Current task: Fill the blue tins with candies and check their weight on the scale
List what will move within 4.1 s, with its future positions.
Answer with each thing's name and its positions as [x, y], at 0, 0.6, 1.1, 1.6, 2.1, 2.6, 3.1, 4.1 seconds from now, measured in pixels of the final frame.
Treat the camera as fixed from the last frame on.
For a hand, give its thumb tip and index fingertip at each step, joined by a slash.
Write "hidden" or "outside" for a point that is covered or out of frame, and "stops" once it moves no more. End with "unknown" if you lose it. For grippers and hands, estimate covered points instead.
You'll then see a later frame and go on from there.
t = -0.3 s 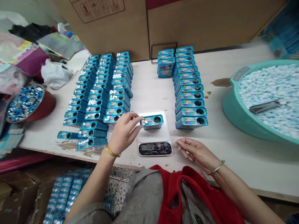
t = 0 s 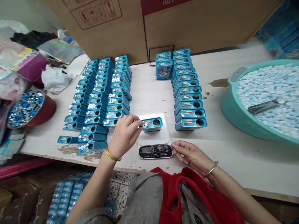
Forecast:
blue candy tin: [151, 124] [151, 124] [150, 119] [162, 70] [164, 76] stops
blue candy tin: [111, 123] [111, 123] [111, 123] [111, 123] [106, 122] [147, 128] [151, 127] [151, 127]
handful of white candies: [187, 152] [186, 156] [190, 154] [189, 151] [189, 157] [196, 162] [194, 159] [163, 119]
left hand: [143, 128]/[145, 125] [142, 123]/[145, 120] [152, 120]/[153, 110] [161, 72]/[162, 65] [119, 126]/[116, 120] [146, 131]/[142, 130] [145, 125]/[142, 117] [143, 137]/[143, 126]
right hand: [173, 144]/[174, 150] [177, 144]/[178, 151] [180, 141]/[179, 149] [180, 138]/[178, 146] [181, 146]/[178, 150] [190, 157]/[188, 151] [188, 154]/[188, 148] [152, 122]/[158, 127]

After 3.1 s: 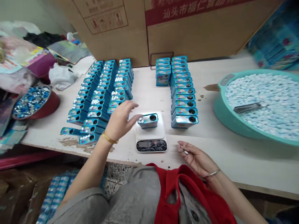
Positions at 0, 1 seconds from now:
handful of white candies: [185, 152] [158, 113]
left hand: [142, 117]/[140, 110] [140, 129]/[141, 119]
right hand: [180, 147]/[180, 142] [149, 115]/[154, 119]

